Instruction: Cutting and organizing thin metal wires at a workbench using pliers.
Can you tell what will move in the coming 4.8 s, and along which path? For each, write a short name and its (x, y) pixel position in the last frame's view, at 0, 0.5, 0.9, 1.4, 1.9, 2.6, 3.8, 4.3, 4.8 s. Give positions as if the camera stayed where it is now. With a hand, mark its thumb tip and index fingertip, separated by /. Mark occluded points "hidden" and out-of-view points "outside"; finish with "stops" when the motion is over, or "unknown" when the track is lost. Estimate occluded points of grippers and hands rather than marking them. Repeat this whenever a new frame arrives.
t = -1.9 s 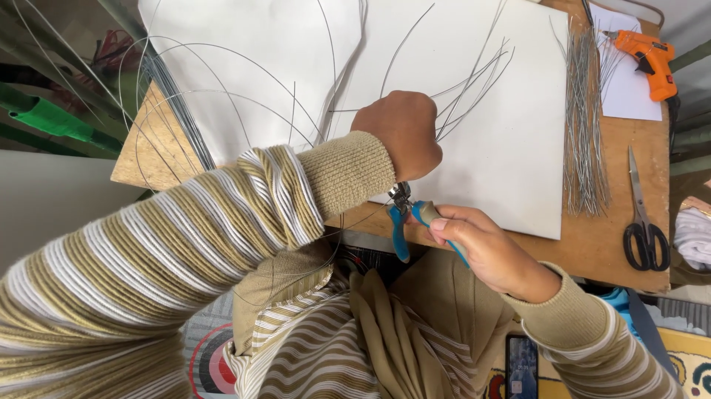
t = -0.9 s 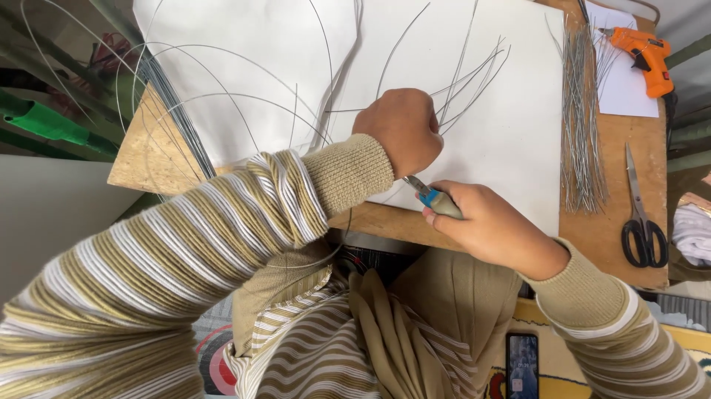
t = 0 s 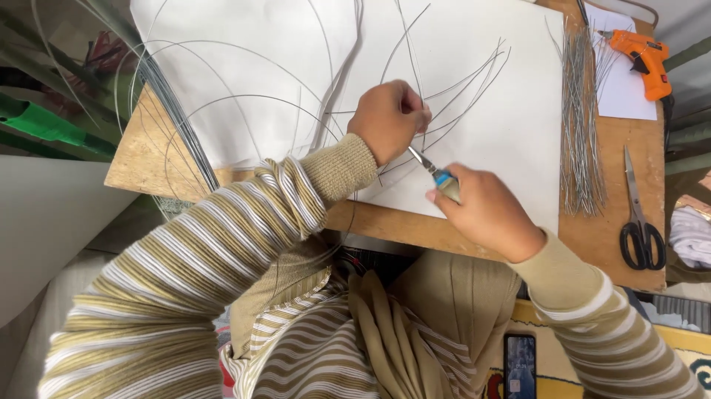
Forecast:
blue-handled pliers: (441, 177) (482, 175) (510, 166) stops
short curved wire piece: (419, 91) (388, 101) (365, 124) (469, 184) (427, 134) (384, 81) stops
short curved wire piece: (418, 86) (391, 97) (366, 121) (486, 179) (574, 192) (563, 232) (524, 233) (513, 228) (466, 209)
long looping wire strand: (244, 95) (244, 95) (244, 95) (244, 95) (244, 95) (244, 95) (147, 169) (137, 180) (130, 175)
left hand: (417, 113)/(419, 113) (372, 132)/(374, 128) (354, 164)/(355, 165) (373, 207)/(373, 207) (350, 164)/(349, 170) (358, 128)/(350, 134) (295, 136)/(263, 114) (296, 173)/(299, 175) (236, 158)/(245, 134)
right hand: (436, 197)/(447, 190) (471, 193)/(488, 163) (497, 175)/(530, 161) (483, 175)/(473, 158) (618, 174)/(605, 176) (618, 223)/(607, 225) (567, 218)/(556, 220) (521, 221)/(513, 210) (443, 223)/(433, 219)

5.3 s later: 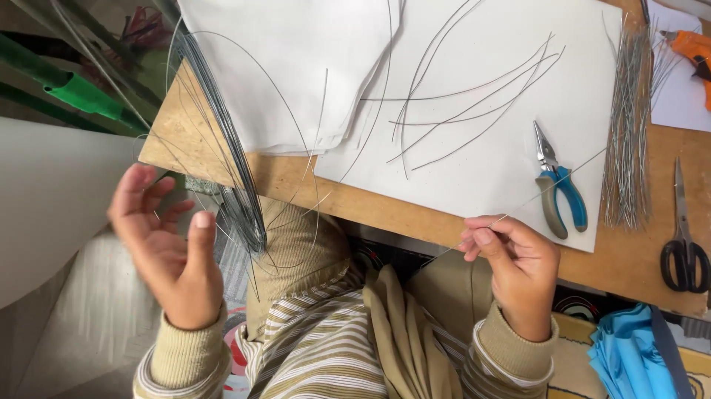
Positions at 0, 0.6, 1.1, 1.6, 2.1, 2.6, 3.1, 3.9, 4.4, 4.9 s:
short curved wire piece: (502, 218) (512, 225) (510, 224) (513, 226) (493, 213) (398, 178) (448, 204) (458, 268) (456, 265) (463, 252)
long looping wire strand: (142, 139) (142, 139) (145, 138) (136, 146) (114, 77) (342, 104) (253, 234) (387, 85) (501, 220) (456, 302)
left hand: (197, 212)/(142, 177) (203, 216)/(186, 196) (187, 206)/(181, 192) (150, 202)/(160, 191) (22, 86)/(63, 81) (234, 5)/(285, 38) (193, 124)/(214, 88) (498, 114)/(516, 67) (525, 140)/(584, 131) (530, 182)/(563, 183)
right hand: (481, 229)/(471, 223) (490, 234)/(480, 229) (488, 235)/(479, 230) (493, 237)/(482, 231) (473, 231)/(457, 225) (386, 196)/(371, 208) (464, 201)/(448, 190) (417, 265)/(418, 281) (438, 270)/(426, 274) (477, 249)/(457, 255)

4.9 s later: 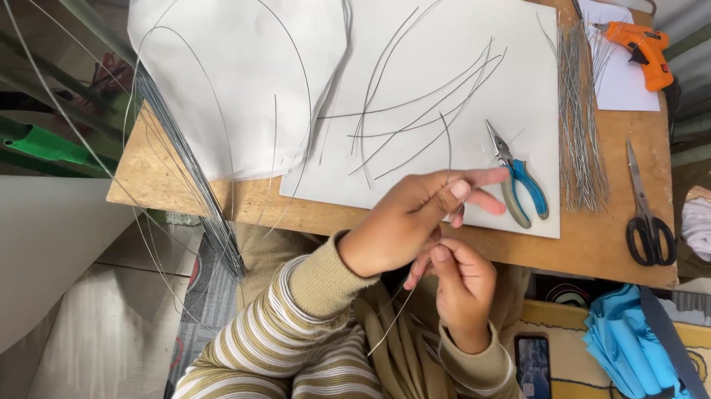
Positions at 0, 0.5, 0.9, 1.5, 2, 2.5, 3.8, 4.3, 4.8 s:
short curved wire piece: (428, 255) (493, 222) (494, 164) (512, 130) (502, 139) (493, 156) (533, 104) (537, 127) (452, 150)
long looping wire strand: (402, 305) (385, 277) (390, 278) (394, 267) (392, 284) (384, 287) (450, 202) (410, 254) (402, 259)
left hand: (467, 183)/(503, 179) (463, 153)/(482, 166) (457, 173)/(470, 178) (517, 160)/(493, 202) (472, 152)/(494, 163) (467, 175)/(490, 180) (449, 186)/(474, 180) (445, 221)/(461, 212) (432, 207)/(431, 216)
right hand: (439, 250)/(423, 258) (488, 207)/(487, 186) (517, 135)/(512, 120) (532, 90)/(521, 98) (519, 96)/(508, 104) (513, 120)/(519, 125) unknown

